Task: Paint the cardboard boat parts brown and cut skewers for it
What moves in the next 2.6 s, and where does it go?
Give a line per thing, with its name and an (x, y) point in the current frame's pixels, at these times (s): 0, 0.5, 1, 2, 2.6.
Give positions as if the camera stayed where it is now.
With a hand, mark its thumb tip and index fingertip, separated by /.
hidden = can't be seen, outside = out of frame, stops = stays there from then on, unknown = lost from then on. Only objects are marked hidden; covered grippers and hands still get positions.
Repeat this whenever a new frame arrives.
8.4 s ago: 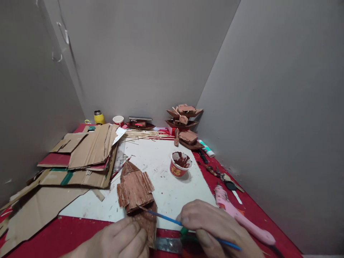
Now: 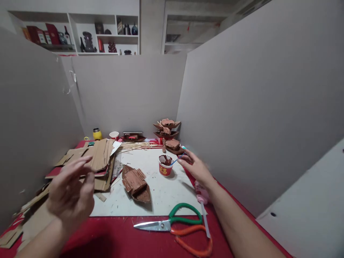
brown cardboard boat: (135, 183) (135, 183) (136, 185) (143, 181) (143, 181)
left hand: (92, 173)/(84, 160) (117, 159)/(117, 158) (128, 159)/(128, 156) (115, 164)/(115, 159) (114, 170)/(117, 165)
right hand: (177, 159)/(179, 150) (178, 164)/(178, 161) (159, 202)/(160, 176) (179, 180)/(174, 169) (177, 183)/(170, 176)

